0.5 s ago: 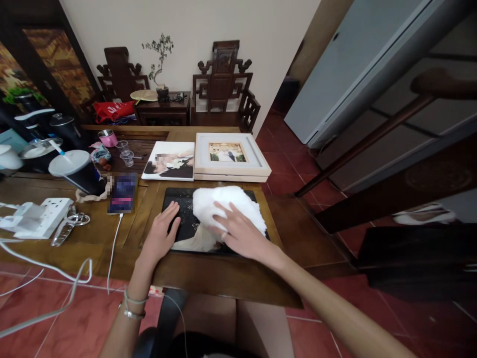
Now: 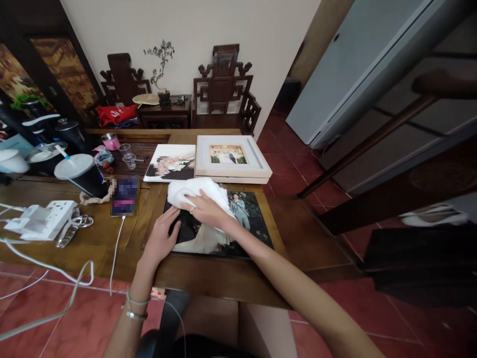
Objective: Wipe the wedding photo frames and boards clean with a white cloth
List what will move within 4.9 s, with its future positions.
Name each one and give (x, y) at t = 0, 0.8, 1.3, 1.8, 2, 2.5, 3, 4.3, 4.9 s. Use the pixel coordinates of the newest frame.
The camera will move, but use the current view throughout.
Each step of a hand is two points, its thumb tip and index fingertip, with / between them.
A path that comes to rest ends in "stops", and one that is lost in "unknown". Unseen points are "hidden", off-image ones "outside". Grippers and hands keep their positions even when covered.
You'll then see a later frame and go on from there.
white cloth: (198, 198) (230, 241) (226, 218) (234, 207) (239, 198) (243, 241) (257, 216) (245, 234) (246, 245)
right hand: (185, 204)/(181, 201) (224, 272)/(212, 268) (211, 250)/(199, 241) (223, 223)/(216, 220) (224, 211)/(219, 207) (240, 271)/(237, 271) (247, 243)/(243, 247) (243, 259)/(243, 264) (245, 282)/(231, 281)

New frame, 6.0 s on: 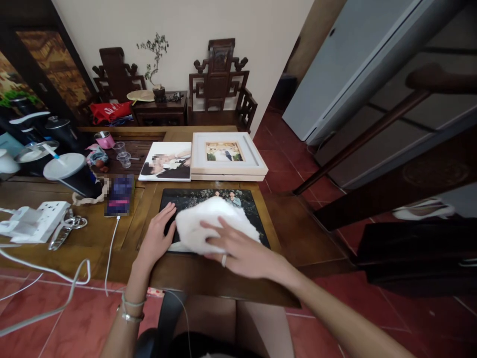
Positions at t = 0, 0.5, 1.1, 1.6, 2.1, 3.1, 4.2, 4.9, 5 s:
white cloth: (215, 226) (196, 226) (217, 200) (217, 194) (229, 251) (222, 225) (241, 198) (242, 201) (247, 197)
left hand: (176, 222)/(181, 209) (159, 217)/(167, 198) (178, 222)/(180, 207) stops
right hand: (213, 249)/(203, 250) (186, 266)/(174, 259) (195, 208)/(189, 206) (206, 202)/(202, 196) (223, 281)/(211, 279) (216, 249)/(209, 245) (223, 213)/(219, 211) (232, 218)/(229, 219) (233, 215)/(229, 214)

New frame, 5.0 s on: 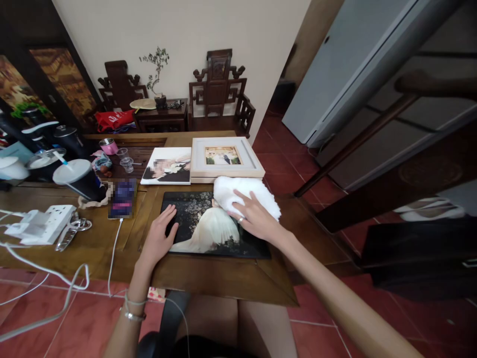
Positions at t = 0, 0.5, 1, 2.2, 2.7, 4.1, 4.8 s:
white cloth: (245, 199) (239, 253) (253, 208) (253, 256) (234, 203) (216, 236) (213, 250)
right hand: (232, 216)/(229, 216) (234, 287)/(232, 285) (237, 220)/(233, 220) (245, 285)/(248, 292) (217, 222)/(212, 220) (217, 264)/(207, 263) (204, 288)/(193, 279)

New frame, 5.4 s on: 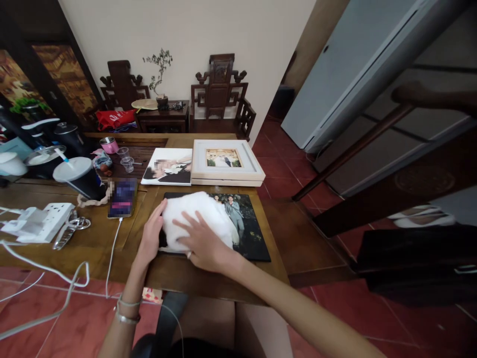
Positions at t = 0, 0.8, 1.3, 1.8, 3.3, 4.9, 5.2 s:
white cloth: (198, 221) (226, 207) (241, 199) (228, 240) (212, 221) (190, 195) (221, 196)
left hand: (163, 216)/(169, 201) (177, 224)/(179, 210) (176, 223)/(179, 210) (176, 224)/(179, 210) (175, 223)/(177, 209) (177, 223)/(181, 212) (177, 223)/(182, 212)

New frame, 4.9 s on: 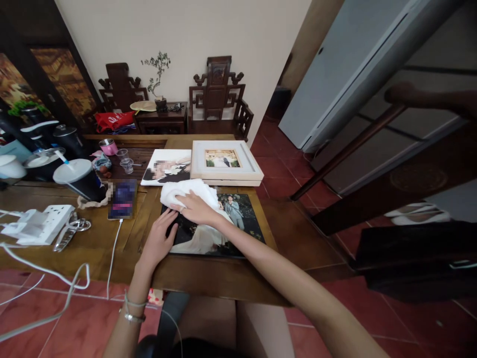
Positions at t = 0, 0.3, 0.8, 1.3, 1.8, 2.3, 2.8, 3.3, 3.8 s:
white cloth: (190, 196) (220, 196) (239, 252) (240, 198) (244, 248) (218, 208) (217, 211) (216, 249) (233, 214)
right hand: (171, 204)/(171, 202) (212, 205)/(208, 200) (239, 289)/(227, 291) (230, 205)/(227, 208) (242, 278)/(243, 288) (204, 227)/(196, 224) (205, 224)/(200, 226) (210, 281)/(200, 280) (217, 230)/(210, 229)

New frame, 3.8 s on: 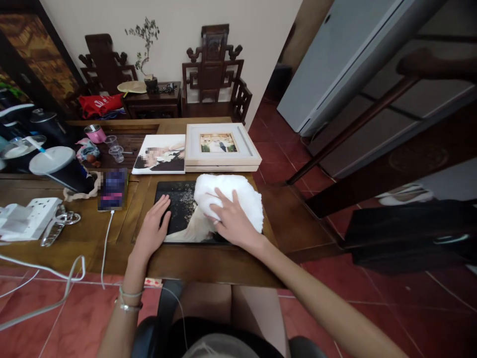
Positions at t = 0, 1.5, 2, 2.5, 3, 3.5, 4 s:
white cloth: (229, 202) (204, 195) (235, 197) (239, 210) (241, 230) (244, 189) (242, 234)
right hand: (212, 219)/(205, 217) (179, 200)/(176, 199) (221, 208)/(216, 207) (232, 229)/(233, 232) (236, 262)/(230, 266) (229, 201)/(228, 203) (245, 260)/(238, 266)

